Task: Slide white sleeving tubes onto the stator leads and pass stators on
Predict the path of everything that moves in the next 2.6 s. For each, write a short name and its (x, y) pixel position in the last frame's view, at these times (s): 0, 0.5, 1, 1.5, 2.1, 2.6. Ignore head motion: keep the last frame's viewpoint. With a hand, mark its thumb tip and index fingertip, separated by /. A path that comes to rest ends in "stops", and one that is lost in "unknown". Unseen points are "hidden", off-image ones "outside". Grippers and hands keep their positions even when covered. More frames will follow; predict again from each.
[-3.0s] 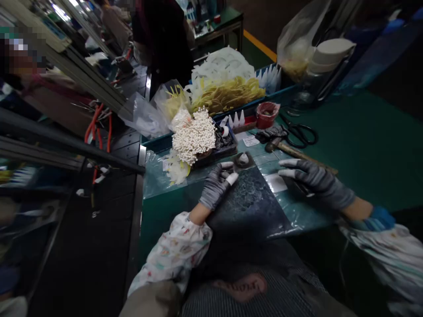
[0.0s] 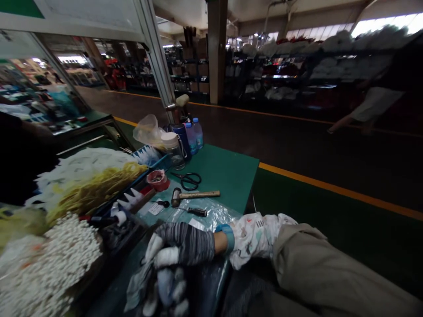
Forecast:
loose grey work glove: (141, 280) (150, 281) (153, 251) (172, 197) (166, 199) (166, 199)
right hand: (145, 290)/(148, 267) (153, 268)/(153, 274) (161, 248)/(155, 253) (169, 187)/(167, 188) (159, 283)/(155, 276) (151, 236)/(151, 229)

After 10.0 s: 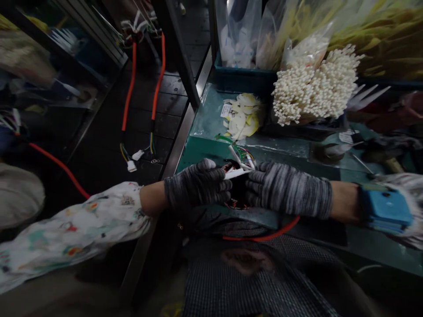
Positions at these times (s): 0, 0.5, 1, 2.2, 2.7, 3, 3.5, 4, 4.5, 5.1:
motor stator with orange cable and white-sleeved leads: (237, 185) (240, 185) (240, 175) (242, 184) (245, 185) (243, 185) (240, 185) (236, 183) (246, 198) (255, 199)
curved white insulation piece: hidden hidden hidden hidden (248, 90) (237, 129) (245, 201) (209, 194) hidden hidden
left hand: (225, 187)/(225, 191) (240, 161)/(236, 144) (288, 198)/(298, 191) (238, 113)/(245, 106) (252, 95)/(248, 94) (241, 124)/(242, 112) (252, 217)/(246, 199) (215, 197)/(219, 189) (242, 227)/(248, 181) (250, 222)/(263, 190)
right hand: (245, 190)/(243, 195) (288, 190)/(280, 181) unknown

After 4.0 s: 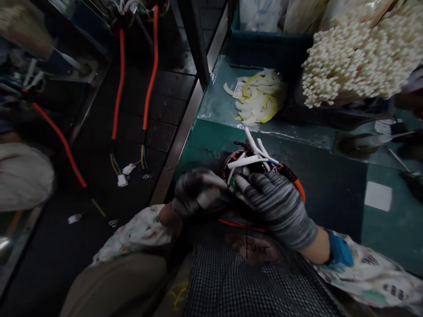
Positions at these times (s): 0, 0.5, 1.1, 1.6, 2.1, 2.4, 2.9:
motor stator with orange cable and white-sleeved leads: (246, 172) (256, 189) (267, 191) (262, 192) (282, 191) (285, 190) (276, 174)
left hand: (222, 185)/(228, 177) (248, 218)/(261, 171) (258, 214)/(278, 182) (261, 217)/(263, 184) (276, 212)/(291, 184) (276, 208)/(302, 180) (268, 193)/(282, 149)
right hand: (241, 186)/(231, 178) (255, 214)/(236, 204) (277, 209)/(307, 185) (271, 209)/(296, 179) (287, 211)/(282, 194) (283, 212)/(275, 199) (277, 183)/(269, 160)

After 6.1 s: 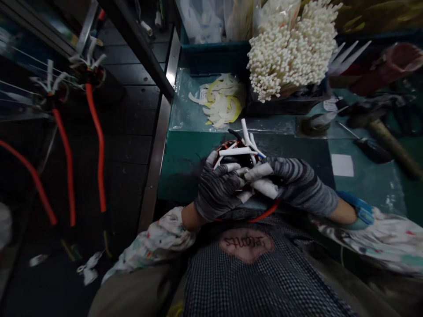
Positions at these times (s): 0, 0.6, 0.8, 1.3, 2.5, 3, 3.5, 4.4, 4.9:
left hand: (253, 188)/(246, 184) (252, 185)/(251, 178) (249, 189)/(247, 184) (224, 185)/(227, 184) (249, 184)/(239, 181) (250, 183)/(238, 181) (249, 186)/(240, 182) (250, 186)/(242, 182) (247, 189)/(243, 182)
right hand: (253, 183)/(245, 182) (238, 179)/(229, 186) (245, 151)/(239, 148) (242, 159)/(232, 145) (263, 94)/(272, 90) unknown

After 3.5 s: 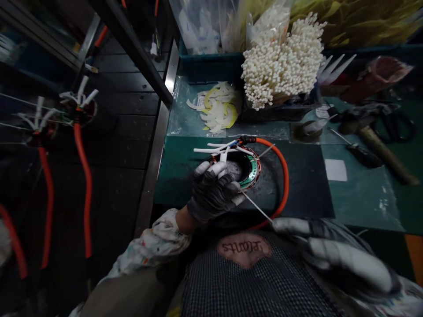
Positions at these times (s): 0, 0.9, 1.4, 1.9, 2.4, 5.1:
motor stator with orange cable and white-sleeved leads: (239, 169) (237, 169) (240, 170) (237, 168) (237, 168) (246, 191)

